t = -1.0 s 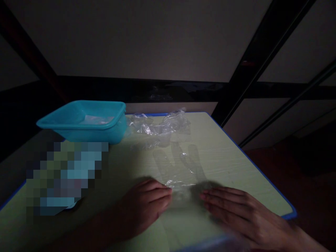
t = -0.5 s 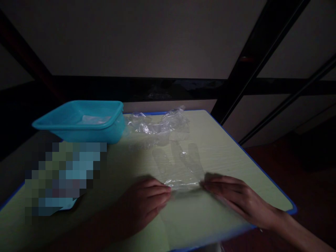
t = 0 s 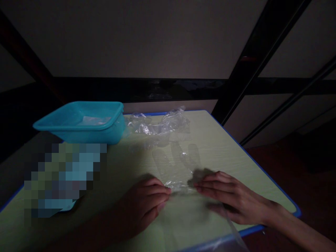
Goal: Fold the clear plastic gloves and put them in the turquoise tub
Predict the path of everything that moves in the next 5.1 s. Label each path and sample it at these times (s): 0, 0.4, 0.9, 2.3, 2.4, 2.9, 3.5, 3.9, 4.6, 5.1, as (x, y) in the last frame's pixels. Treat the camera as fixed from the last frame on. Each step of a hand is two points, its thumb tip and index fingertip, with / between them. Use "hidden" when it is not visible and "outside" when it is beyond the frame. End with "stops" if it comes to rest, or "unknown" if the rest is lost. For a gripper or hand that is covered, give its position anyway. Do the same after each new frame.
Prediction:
clear plastic glove: (185, 193) (183, 196) (184, 197) (183, 173) (183, 173) (181, 172) (182, 166) (182, 165) (179, 166) (178, 168)
left hand: (163, 202)/(175, 201) (162, 202)/(174, 201) (163, 201)/(175, 201) (164, 182)/(163, 167) (165, 186)/(164, 166) (165, 184)/(161, 165) (158, 193)/(169, 189) (161, 194)/(173, 186) (164, 201)/(177, 189) (167, 198)/(175, 192)
right hand: (211, 208)/(194, 190) (210, 209)/(183, 195) (210, 212)/(188, 196) (197, 165)/(204, 176) (196, 164)/(203, 174) (197, 162)/(201, 169) (201, 159)/(199, 154) (201, 165)/(202, 153) (201, 171)/(197, 164) (200, 172)/(196, 166)

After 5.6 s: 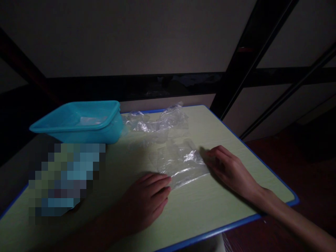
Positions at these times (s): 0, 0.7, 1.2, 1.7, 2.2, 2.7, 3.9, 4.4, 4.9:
clear plastic glove: (180, 165) (177, 174) (176, 175) (174, 174) (173, 171) (175, 170) (172, 190) (173, 187) (175, 186)
left hand: (167, 196)/(174, 193) (165, 214)/(178, 183) (167, 228)/(180, 188) (162, 208)/(171, 193) (163, 200)/(168, 192) (154, 186)/(160, 190) (156, 168)/(154, 153) (143, 155)/(145, 149) (156, 173)/(164, 158)
right hand: (210, 163)/(204, 159) (198, 209)/(182, 173) (199, 210)/(182, 175) (198, 191)/(192, 191) (199, 182)/(190, 182) (203, 172)/(196, 173) (190, 177)/(186, 175) (203, 172)/(198, 173) (186, 142)/(181, 141)

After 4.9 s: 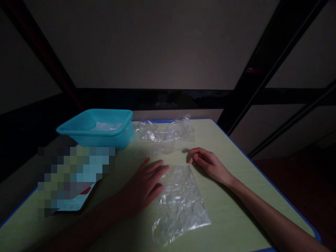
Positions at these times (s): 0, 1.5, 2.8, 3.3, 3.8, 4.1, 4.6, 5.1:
clear plastic glove: (178, 201) (181, 200) (178, 187) (179, 186) (179, 180) (179, 178) (179, 171) (177, 166)
left hand: (160, 184)/(170, 169) (160, 184)/(169, 170) (161, 190)/(172, 191) (163, 193)/(172, 190) (165, 220)/(171, 185) (163, 199)/(171, 183) (158, 182)/(162, 177) (156, 177)/(158, 166)
right hand: (193, 156)/(188, 154) (189, 166)/(185, 164) (203, 207)/(195, 202) (202, 200)/(197, 201) (199, 186)/(198, 191) (199, 183)/(199, 188) (197, 168)/(199, 175) (190, 159)/(193, 165)

